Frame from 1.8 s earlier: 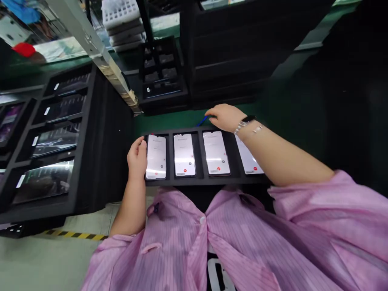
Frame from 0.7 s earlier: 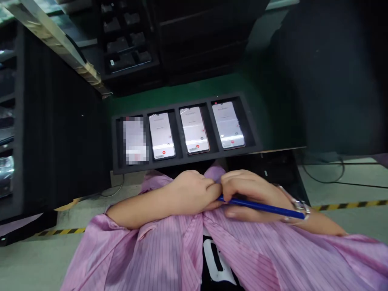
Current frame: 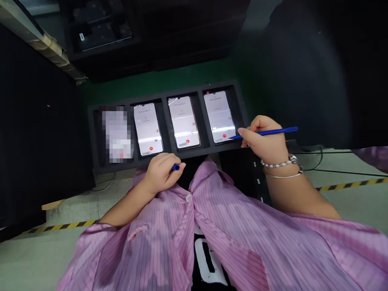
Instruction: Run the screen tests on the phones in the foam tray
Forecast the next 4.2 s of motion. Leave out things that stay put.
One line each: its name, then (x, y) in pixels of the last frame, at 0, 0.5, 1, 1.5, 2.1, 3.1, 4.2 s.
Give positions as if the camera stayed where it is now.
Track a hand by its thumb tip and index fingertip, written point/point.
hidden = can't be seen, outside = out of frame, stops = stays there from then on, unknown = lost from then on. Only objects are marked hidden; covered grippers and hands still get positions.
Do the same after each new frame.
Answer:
blue pen: (264, 133) (262, 139) (217, 140) (189, 149) (183, 152) (177, 156) (122, 68)
blue pen cap: (176, 167) (155, 175) (88, 162) (99, 162) (105, 163) (121, 173) (107, 75)
left hand: (184, 164)/(179, 169) (166, 168)/(165, 173) (95, 157)/(98, 161) (101, 158)/(104, 160) (103, 161)/(107, 163) (118, 172)/(122, 172) (108, 112)/(100, 99)
right hand: (236, 131)/(252, 135) (232, 132)/(246, 137) (197, 140)/(205, 144) (159, 151)/(169, 156) (139, 156)/(151, 160) (98, 181)/(126, 179) (216, 119)/(221, 107)

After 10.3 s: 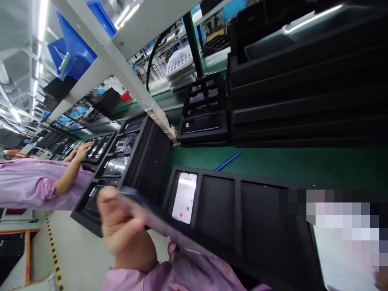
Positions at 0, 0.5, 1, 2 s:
dark-edged smartphone: (164, 222) (140, 237) (110, 255) (211, 221)
orange-edged smartphone: hidden (262, 228) (261, 228) (252, 243)

